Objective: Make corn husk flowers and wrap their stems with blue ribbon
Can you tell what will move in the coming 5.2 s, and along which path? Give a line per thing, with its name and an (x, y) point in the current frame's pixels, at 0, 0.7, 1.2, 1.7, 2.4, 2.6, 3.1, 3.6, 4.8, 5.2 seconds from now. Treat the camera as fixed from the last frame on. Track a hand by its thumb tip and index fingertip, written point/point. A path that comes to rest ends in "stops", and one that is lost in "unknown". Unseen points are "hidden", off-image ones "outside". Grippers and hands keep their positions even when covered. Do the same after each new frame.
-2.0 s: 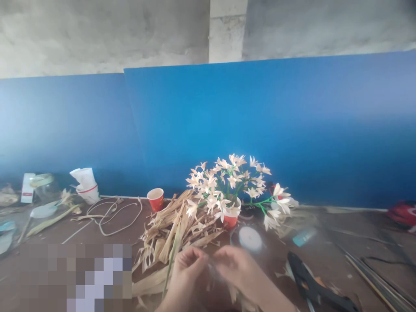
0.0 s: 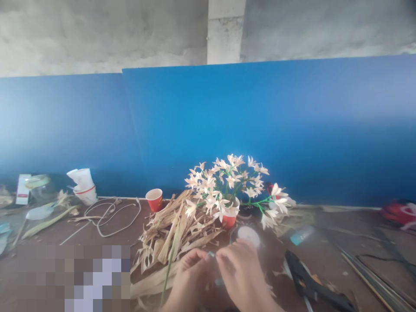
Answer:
corn husk flower with stem: (212, 257) (214, 271) (213, 266) (215, 271) (211, 257) (213, 263) (212, 266) (211, 265) (210, 255) (234, 294)
light blue ribbon: (213, 256) (211, 264) (211, 263) (212, 268) (211, 257) (212, 262) (212, 264) (211, 267) (210, 253) (214, 266)
right hand: (224, 254)/(220, 265) (213, 270)/(212, 270) (217, 264)/(214, 273) (216, 273)/(213, 268) (225, 257)/(223, 273) (217, 262)/(218, 275) (217, 265)/(216, 268) (224, 259)/(222, 275) (223, 255)/(221, 269) (214, 270)/(214, 282)

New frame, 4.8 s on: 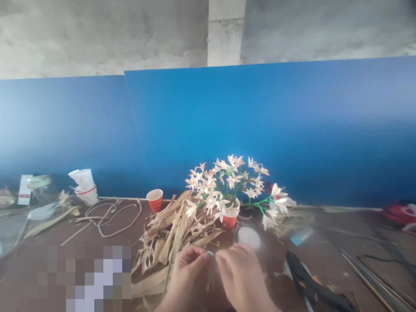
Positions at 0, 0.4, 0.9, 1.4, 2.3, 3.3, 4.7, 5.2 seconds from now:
corn husk flower with stem: (211, 256) (235, 294) (213, 265) (229, 290) (235, 295) (228, 285) (235, 293) (236, 296)
light blue ribbon: (211, 254) (214, 267) (214, 262) (215, 269) (213, 264) (217, 263) (227, 243) (226, 246)
left hand: (210, 253)/(205, 258) (209, 257)/(206, 264) (209, 252)/(205, 261) (208, 256)/(205, 262) (210, 257)/(207, 260) (211, 262)/(207, 262) (208, 254)/(207, 260) (210, 257)/(205, 265)
right hand: (223, 255)/(222, 269) (214, 270)/(214, 283) (223, 261)/(221, 273) (212, 271)/(215, 286) (216, 269)/(216, 280) (219, 270)/(221, 282) (214, 264)/(216, 276) (214, 276)/(213, 283)

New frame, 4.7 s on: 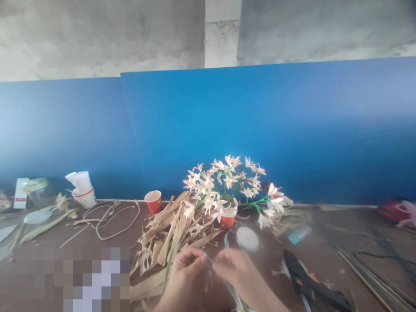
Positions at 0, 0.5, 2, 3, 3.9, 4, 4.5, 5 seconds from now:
corn husk flower with stem: (233, 293) (234, 296) (231, 295) (211, 262) (210, 264) (211, 266) (224, 291) (217, 291)
light blue ribbon: (226, 243) (224, 246) (230, 246) (220, 242) (222, 244) (222, 244) (220, 242) (216, 251)
left hand: (206, 254)/(205, 261) (208, 257)/(204, 266) (209, 259)/(205, 265) (206, 255)/(203, 262) (209, 258)/(205, 266) (208, 256)/(206, 263) (205, 257)/(203, 263) (210, 266)/(207, 270)
right hand: (213, 264)/(215, 276) (212, 276)/(211, 283) (211, 270)/(212, 285) (221, 261)/(221, 274) (213, 269)/(213, 276) (211, 267)/(212, 277) (209, 265)/(206, 279) (220, 258)/(212, 247)

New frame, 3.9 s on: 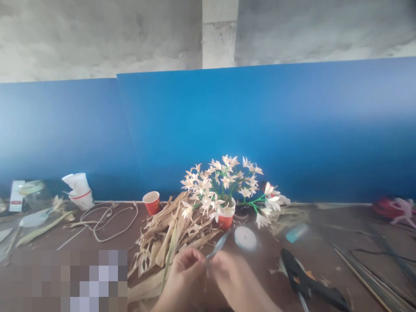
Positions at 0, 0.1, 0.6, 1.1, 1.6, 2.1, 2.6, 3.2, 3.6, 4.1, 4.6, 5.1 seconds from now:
corn husk flower with stem: (209, 264) (209, 266) (222, 290) (215, 290) outside (220, 311) (208, 280) (206, 305) (201, 291) (203, 279) (199, 274) (201, 272)
light blue ribbon: (220, 244) (221, 243) (218, 242) (214, 251) (220, 244) (220, 248) (220, 244) (229, 245) stops
left hand: (207, 258)/(203, 266) (206, 256)/(204, 263) (203, 257)/(202, 263) (208, 266)/(205, 270) (204, 274)/(199, 282) (204, 277)/(197, 279) (205, 264)/(205, 273) (205, 270)/(199, 281) (203, 283)/(197, 294) (207, 284)/(207, 289) (201, 277)/(200, 290) (203, 272)/(202, 286)
right hand: (211, 269)/(211, 276) (209, 267)/(210, 277) (207, 265)/(204, 279) (218, 257)/(210, 247) (206, 277)/(204, 271) (207, 273)/(204, 276) (208, 270)/(205, 279) (205, 283)/(194, 261) (205, 297)/(210, 301) (205, 281)/(205, 287) (205, 271)/(205, 276) (207, 268)/(207, 273)

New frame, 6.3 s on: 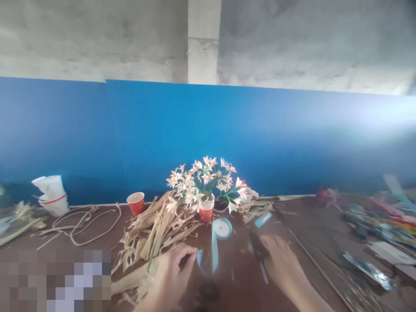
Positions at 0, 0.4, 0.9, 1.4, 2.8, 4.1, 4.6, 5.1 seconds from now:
corn husk flower with stem: (194, 255) (185, 246) (187, 251) (189, 253) (189, 253) (188, 252) (191, 254) (153, 275)
light blue ribbon: (214, 253) (210, 255) (212, 241) (211, 240) (211, 242) (211, 250) (211, 258) (212, 251)
black hot glue gun: (263, 250) (265, 247) (211, 268) (209, 268) (209, 266) (220, 285) (259, 253) (265, 253)
left hand: (194, 254)/(200, 260) (185, 246)/(190, 249) (186, 248)/(192, 253) (187, 251)/(194, 257) stops
right hand: (270, 257)/(258, 243) (269, 254)/(260, 246) (217, 265)/(212, 265) (215, 271)/(210, 262) (216, 268)/(211, 260) (224, 265)/(222, 268) (272, 260)/(258, 242) (210, 271)/(200, 266)

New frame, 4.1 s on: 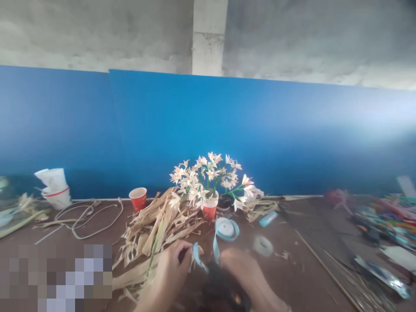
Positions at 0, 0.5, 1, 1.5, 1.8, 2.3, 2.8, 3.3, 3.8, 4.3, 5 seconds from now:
corn husk flower with stem: (191, 250) (194, 251) (155, 272) (159, 263) (159, 260) (154, 256) (153, 256) (152, 253) (161, 238) (166, 227) (164, 228)
light blue ribbon: (215, 248) (215, 256) (216, 249) (211, 257) (215, 263) (221, 268) (216, 259) (215, 270) (219, 274) stops
black hot glue gun: (226, 286) (266, 254) (273, 254) stops
left hand: (190, 248)/(195, 255) (192, 249)/(197, 256) (191, 250)/(198, 255) (194, 261)/(197, 271) (198, 262)/(200, 269) (198, 260)/(205, 256) (189, 250)/(197, 252) (188, 250)/(199, 244) (192, 250)/(198, 251) (189, 238)/(189, 244) (190, 239)/(190, 244)
right hand: (229, 264)/(226, 268) (278, 261)/(263, 242) (213, 270)/(203, 264) (217, 253)/(215, 261) (210, 239)/(207, 246) (205, 254)/(201, 257) (206, 235)/(197, 232) (198, 244)/(197, 250) (203, 254)/(199, 257) (198, 239)/(197, 247) (199, 244)/(197, 251)

